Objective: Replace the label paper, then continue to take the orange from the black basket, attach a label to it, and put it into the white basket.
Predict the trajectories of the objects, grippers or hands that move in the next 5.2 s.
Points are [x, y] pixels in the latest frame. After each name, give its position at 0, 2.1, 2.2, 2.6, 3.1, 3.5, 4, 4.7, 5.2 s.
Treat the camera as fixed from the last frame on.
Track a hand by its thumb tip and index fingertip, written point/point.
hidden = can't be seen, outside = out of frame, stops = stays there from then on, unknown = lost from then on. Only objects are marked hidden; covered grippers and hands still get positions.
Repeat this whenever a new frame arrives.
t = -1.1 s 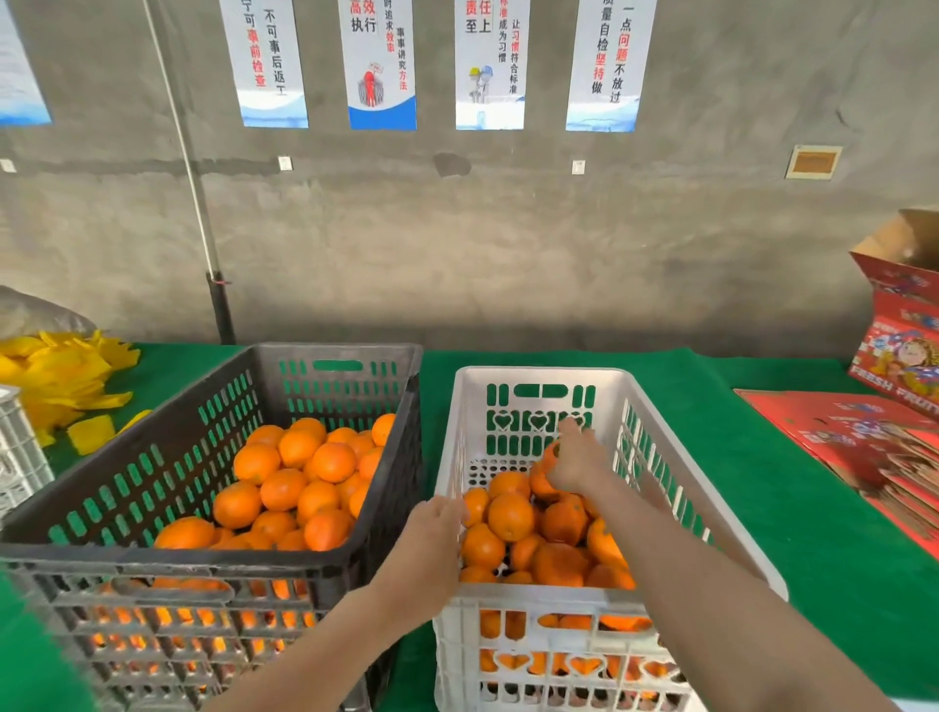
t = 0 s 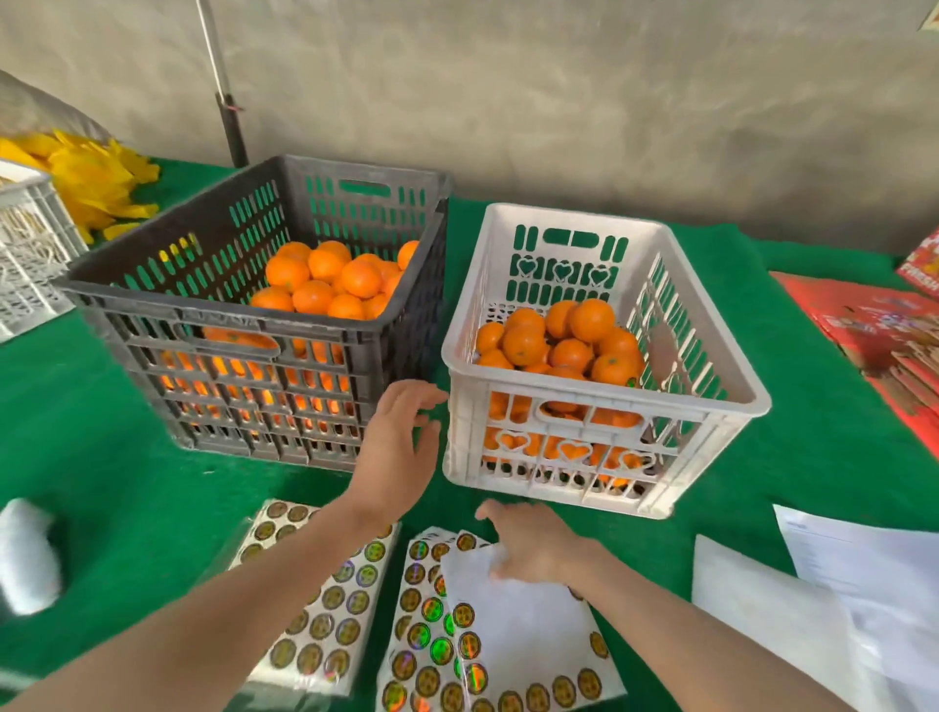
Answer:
orange: hidden [350, 267] [351, 261] [357, 236] [322, 190] [369, 222] [455, 295] [456, 307] [536, 240]
round shiny sticker: hidden [366, 197] [366, 194] [385, 185] [373, 122] [454, 154] [476, 305] [469, 315] [558, 244]
left hand: [427, 421]/[444, 399] [337, 256]/[334, 244] unknown
right hand: [492, 569]/[479, 509] [362, 260]/[365, 184] [365, 262]/[366, 182] [366, 252]/[380, 177] [305, 227]/[365, 123] [381, 269]/[447, 165] [474, 292]/[474, 311] [464, 290]/[514, 257] [504, 265]/[533, 210]

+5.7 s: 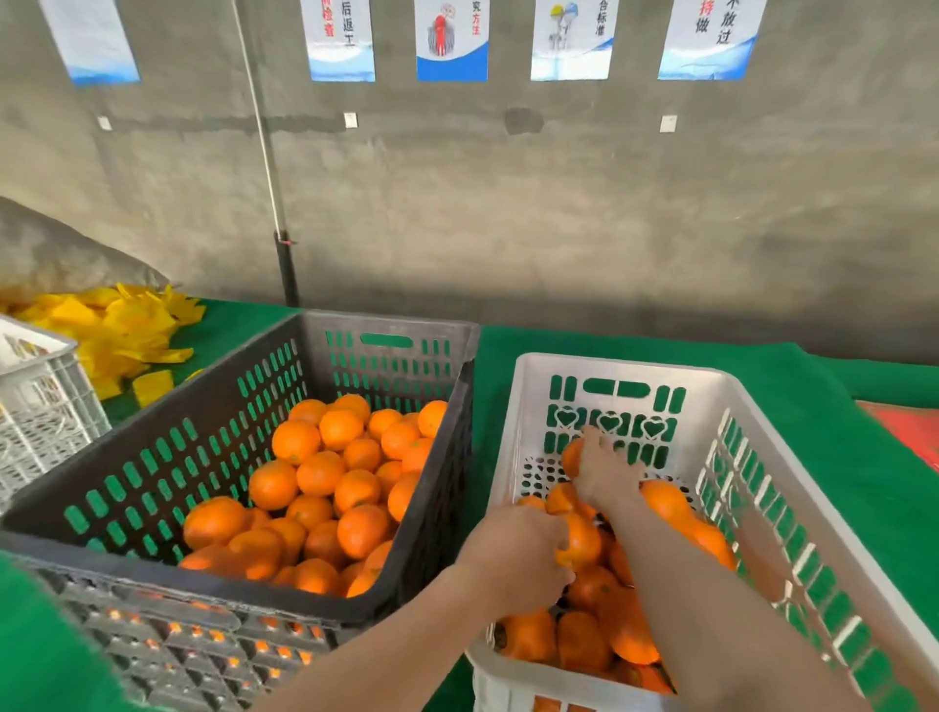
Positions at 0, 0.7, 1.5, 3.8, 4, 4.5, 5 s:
orange: hidden hidden hidden hidden [295, 424] [298, 458] [378, 530]
round shiny sticker: hidden hidden hidden [384, 375] [386, 362] [328, 474] [373, 561]
left hand: [564, 557]/[562, 536] [537, 547]/[547, 549] outside unknown
right hand: [574, 480]/[590, 423] [519, 645]/[518, 655] outside [370, 440]/[385, 364] [375, 425]/[381, 360] [338, 464]/[310, 484] [376, 536]/[377, 568]

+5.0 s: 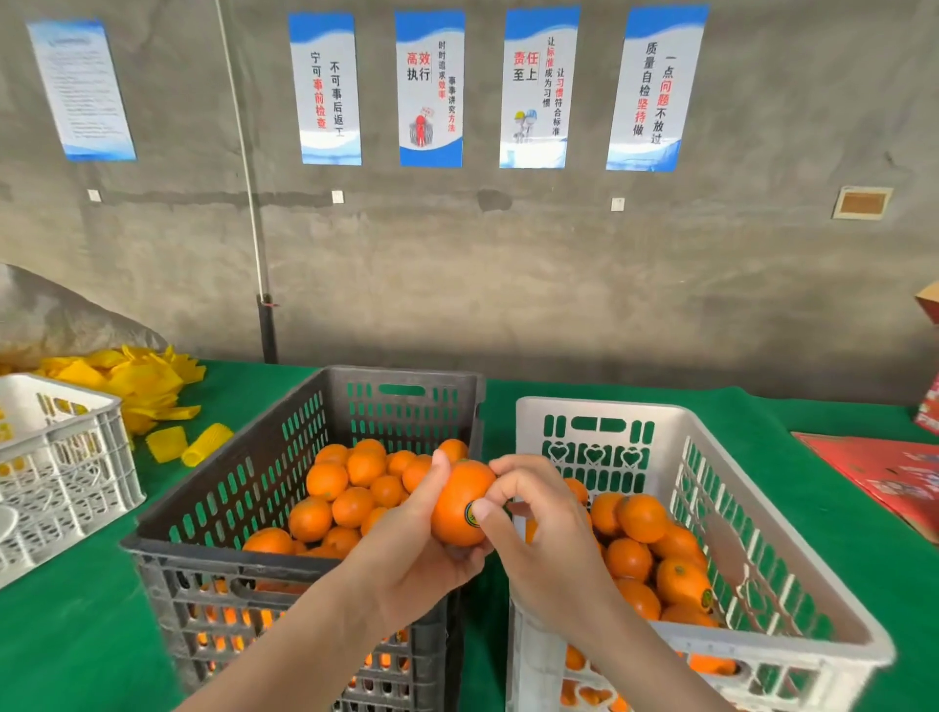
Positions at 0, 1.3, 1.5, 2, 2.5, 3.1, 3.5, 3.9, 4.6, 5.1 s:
orange: [467, 502] [733, 606] hidden hidden hidden hidden hidden hidden hidden hidden
round shiny sticker: hidden hidden hidden hidden hidden outside outside outside [542, 633] [381, 433]
left hand: [450, 454]/[489, 472] [535, 559]/[560, 557] [539, 558]/[560, 550] [532, 604]/[551, 596] outside outside outside outside outside [294, 470]/[314, 451]
right hand: [474, 499]/[480, 515] [726, 623]/[704, 596] [719, 605]/[691, 566] outside outside outside outside outside [548, 628]/[544, 632] [392, 482]/[390, 426]

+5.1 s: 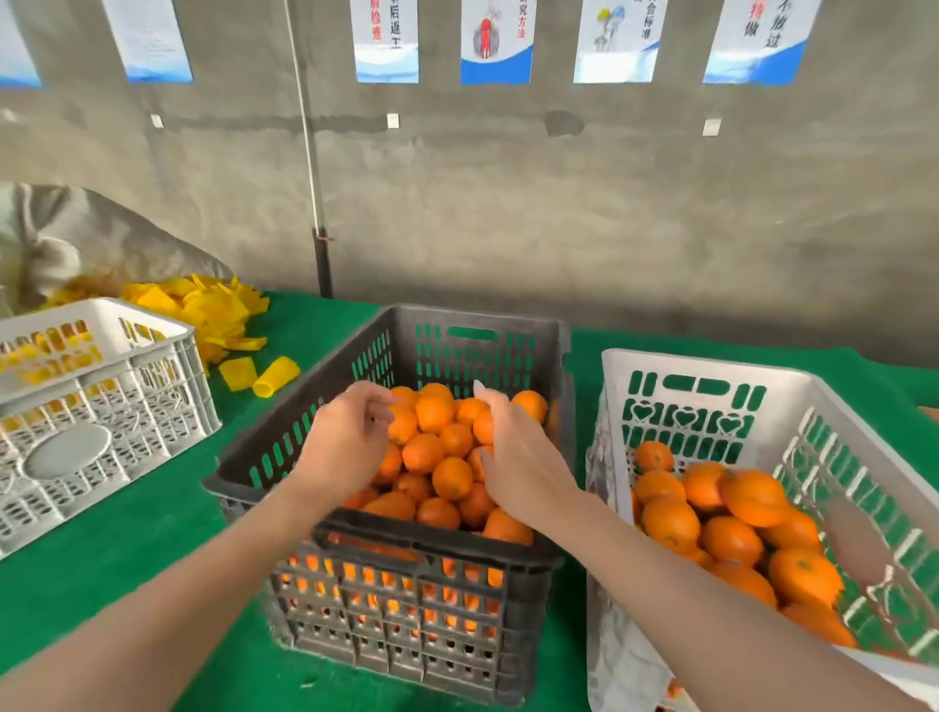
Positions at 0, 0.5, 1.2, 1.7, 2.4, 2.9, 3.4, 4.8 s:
orange: hidden [398, 421] [428, 392] [540, 449] [707, 552] [728, 471] [729, 529] [729, 529]
round shiny sticker: [478, 388] [477, 396] [521, 427] [581, 470] [730, 561] [742, 460] [756, 548] [756, 548]
left hand: [375, 418]/[395, 400] [425, 423]/[426, 405] [429, 367]/[440, 372] [545, 390]/[546, 420] [676, 468]/[680, 486] [688, 537]/[692, 531] [695, 528]/[696, 538] outside
right hand: [481, 440]/[478, 377] [478, 456]/[474, 382] [499, 424]/[499, 394] [566, 445]/[579, 462] [674, 628]/[682, 477] [723, 506]/[720, 450] [697, 488]/[703, 429] outside

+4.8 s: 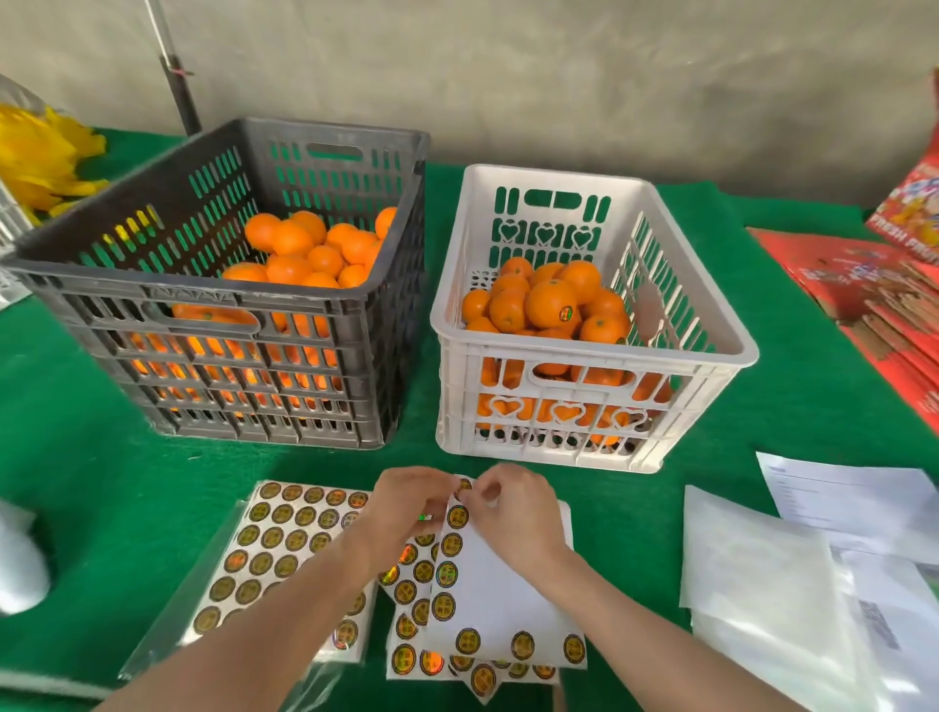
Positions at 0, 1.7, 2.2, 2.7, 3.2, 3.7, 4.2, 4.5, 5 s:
orange: hidden hidden hidden [294, 220] [295, 155] [366, 185] [491, 195] [604, 242] [592, 251]
round shiny sticker: [464, 486] [321, 143] [320, 156] [320, 166] [318, 164] [388, 195] [508, 197] hidden hidden
left hand: [456, 486]/[463, 491] [219, 233]/[235, 223] unknown
right hand: [463, 483]/[471, 492] [337, 172]/[331, 148] [332, 209]/[324, 184] [328, 185]/[322, 168] [321, 163]/[317, 166] [380, 181]/[403, 186] [460, 225]/[485, 166] [608, 266]/[612, 225] [598, 248]/[605, 242]

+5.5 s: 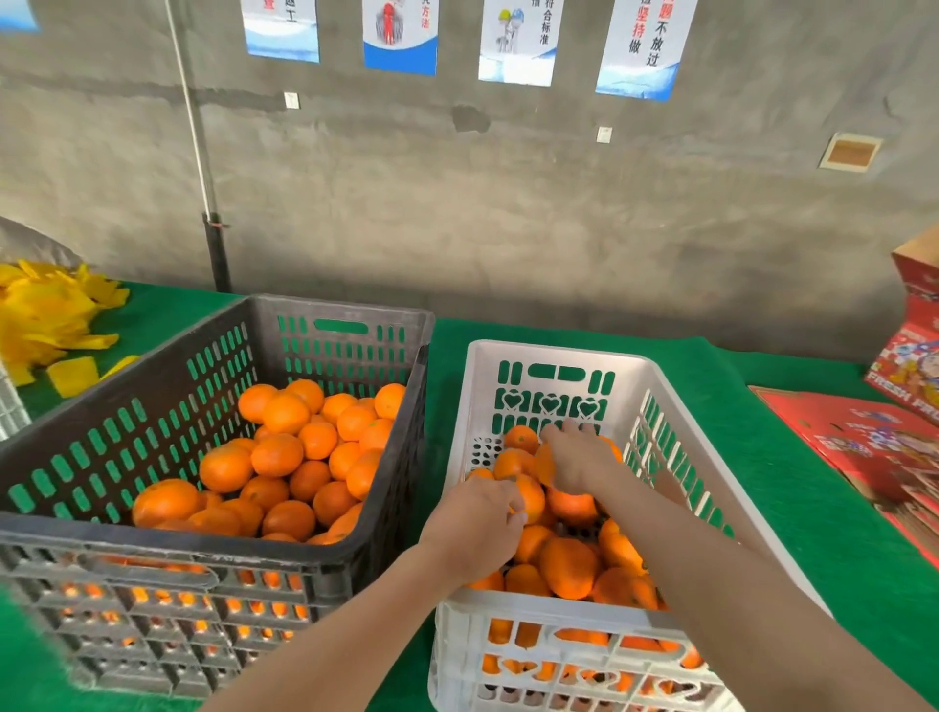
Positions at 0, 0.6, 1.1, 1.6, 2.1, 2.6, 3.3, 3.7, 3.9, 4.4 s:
round shiny sticker: hidden hidden outside outside outside outside [362, 562] [274, 376] [293, 385] [292, 386]
left hand: [525, 497]/[527, 494] [498, 478]/[511, 475] [438, 653]/[458, 634] outside outside outside outside/[439, 696] [190, 397]/[211, 390] [256, 432]/[262, 417] [269, 506]/[274, 466]
right hand: [564, 467]/[549, 431] [517, 504]/[513, 505] outside outside outside outside [367, 569]/[361, 565] [288, 427]/[277, 363] [303, 446]/[292, 370] [291, 447]/[287, 369]

